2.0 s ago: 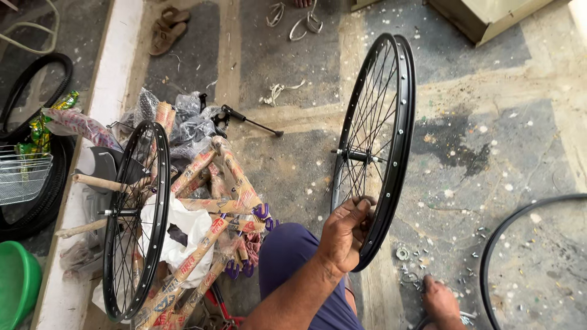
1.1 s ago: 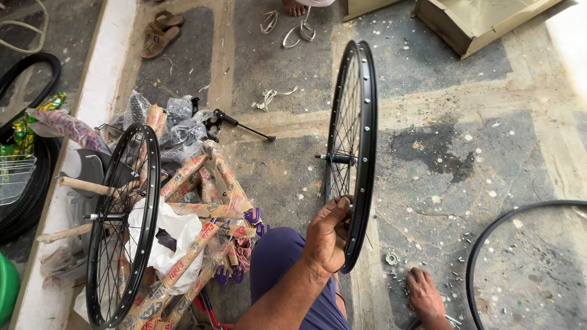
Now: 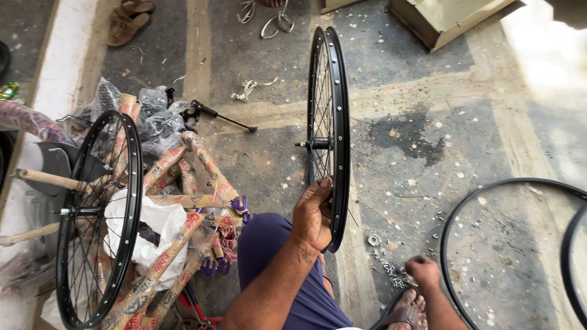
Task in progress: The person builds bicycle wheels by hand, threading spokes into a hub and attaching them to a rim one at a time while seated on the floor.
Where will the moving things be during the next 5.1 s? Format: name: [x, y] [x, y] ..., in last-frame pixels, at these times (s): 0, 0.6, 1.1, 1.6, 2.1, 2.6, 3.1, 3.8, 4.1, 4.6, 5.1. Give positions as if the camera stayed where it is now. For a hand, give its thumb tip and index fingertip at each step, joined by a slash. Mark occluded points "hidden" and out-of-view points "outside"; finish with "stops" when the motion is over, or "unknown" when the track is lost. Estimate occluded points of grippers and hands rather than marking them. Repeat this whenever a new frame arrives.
black spoked bicycle wheel: [326, 143] [328, 164] [310, 180] [309, 183] [311, 185] [320, 179] [323, 192] stops
small silver spoke nipple: hidden [398, 242] [390, 264] [363, 247] hidden hidden hidden hidden hidden hidden hidden
left hand: [324, 181]/[332, 185] [348, 190]/[357, 189] [339, 213]/[342, 209] [338, 213]/[342, 209] [341, 215]/[346, 211] [344, 217]/[348, 206] [344, 229]/[350, 217] [352, 230]/[361, 230] [352, 232]/[363, 233] [350, 226]/[362, 230] [351, 232]/[362, 232]
right hand: [404, 259]/[407, 256] [402, 243]/[405, 236] [395, 266]/[392, 265] [365, 252]/[368, 245] [346, 240]/[349, 235] [357, 227]/[374, 211] [355, 233]/[366, 203] [356, 243]/[366, 206] [353, 243]/[364, 203] [351, 247]/[362, 207] [353, 249]/[366, 210]

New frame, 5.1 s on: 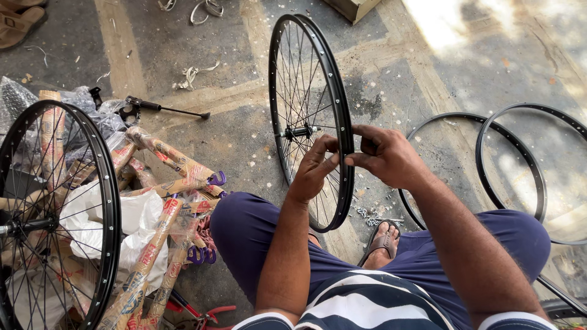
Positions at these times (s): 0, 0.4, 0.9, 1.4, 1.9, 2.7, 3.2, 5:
black spoked bicycle wheel: [307, 128] [306, 129] [301, 141] [306, 148] [307, 152] [307, 152] [304, 152] [322, 127]
left hand: [339, 154]/[347, 153] [342, 156]/[349, 153] [337, 167]/[342, 159] [339, 173]/[347, 168] [336, 175]/[345, 174] [334, 175]/[345, 168] [327, 173]/[339, 160] [360, 151]/[352, 146]
right hand: [346, 163]/[348, 130] [349, 163]/[349, 131] [350, 169]/[346, 161] [356, 180]/[348, 166] [349, 186]/[347, 175] [336, 172]/[347, 129] [325, 171]/[335, 136] [389, 174]/[386, 172]

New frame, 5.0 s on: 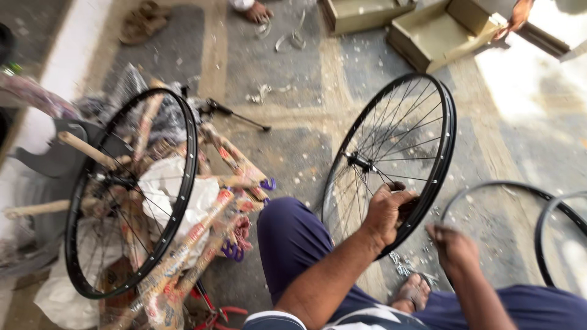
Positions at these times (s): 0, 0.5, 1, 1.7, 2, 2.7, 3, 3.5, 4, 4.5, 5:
black spoked bicycle wheel: [381, 163] [373, 162] [363, 165] [368, 166] [372, 165] [378, 173] [381, 176] [379, 177] [375, 170] stops
left hand: [414, 194]/[406, 187] [409, 181]/[406, 181] [387, 191]/[387, 186] [391, 193]/[389, 186] [393, 193]/[392, 187] [388, 198]/[390, 192] [385, 199]/[386, 193] [387, 200]/[387, 190] [396, 198]/[394, 188] [399, 204]/[398, 191] [390, 203]/[389, 190]
right hand: [435, 228]/[432, 225] [436, 230]/[429, 225] [426, 224]/[426, 216] [408, 207]/[408, 200] [409, 206]/[410, 200] [411, 215]/[410, 209] [402, 212]/[407, 208] [407, 211]/[423, 199] [411, 208]/[417, 200] [419, 207]/[422, 197] [405, 210]/[411, 199]

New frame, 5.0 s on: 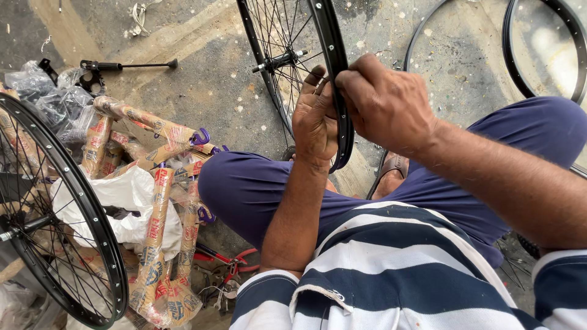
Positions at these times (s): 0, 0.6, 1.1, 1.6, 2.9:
black spoked bicycle wheel: [292, 59] [292, 64] [292, 72] [297, 76] [302, 89]
left hand: [326, 88]/[322, 70] [325, 89]/[325, 76] [328, 97]/[331, 81] [340, 109]/[346, 97] [345, 118]/[346, 106]
right hand: [343, 91]/[344, 74] [349, 97]/[348, 76] [339, 95]/[340, 78] [350, 112]/[345, 93] [353, 113]/[356, 101]

